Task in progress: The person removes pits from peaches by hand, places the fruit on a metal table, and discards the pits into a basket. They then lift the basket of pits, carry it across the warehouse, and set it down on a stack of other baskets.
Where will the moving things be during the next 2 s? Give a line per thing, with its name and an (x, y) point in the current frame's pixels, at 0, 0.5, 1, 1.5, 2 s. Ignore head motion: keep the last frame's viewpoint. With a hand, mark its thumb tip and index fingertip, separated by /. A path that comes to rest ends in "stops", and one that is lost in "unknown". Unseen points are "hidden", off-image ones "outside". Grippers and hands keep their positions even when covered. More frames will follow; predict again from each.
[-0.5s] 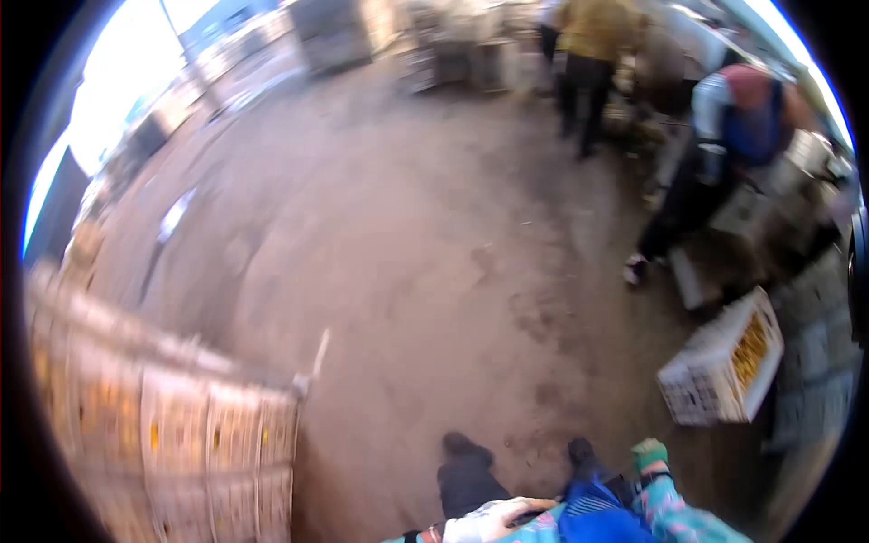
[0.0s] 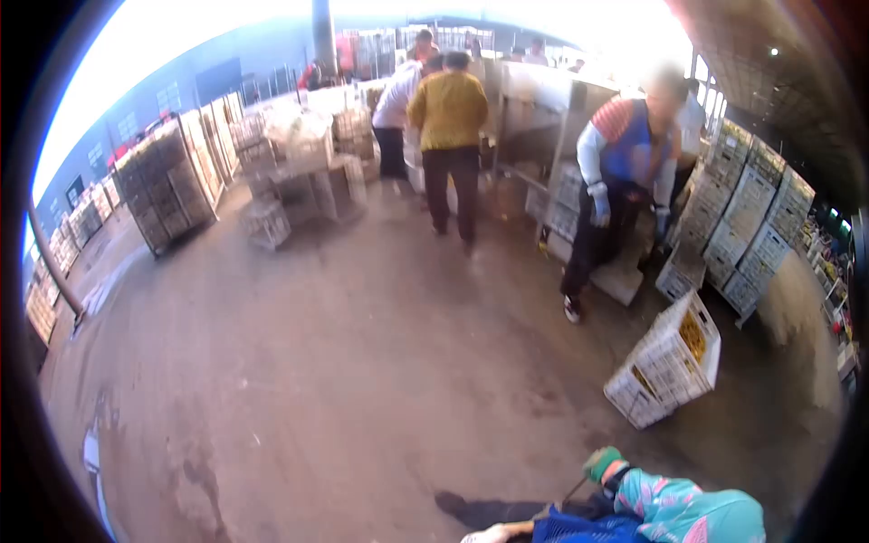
thin brown-handled hand tool: (576, 487) (409, 448) (149, 267) hidden hidden
left hand: outside/(531, 531) (204, 346)/(240, 323) (95, 170)/(124, 160) unknown
right hand: (589, 467)/(588, 469) (476, 433)/(476, 433) (283, 321)/(289, 329) unknown

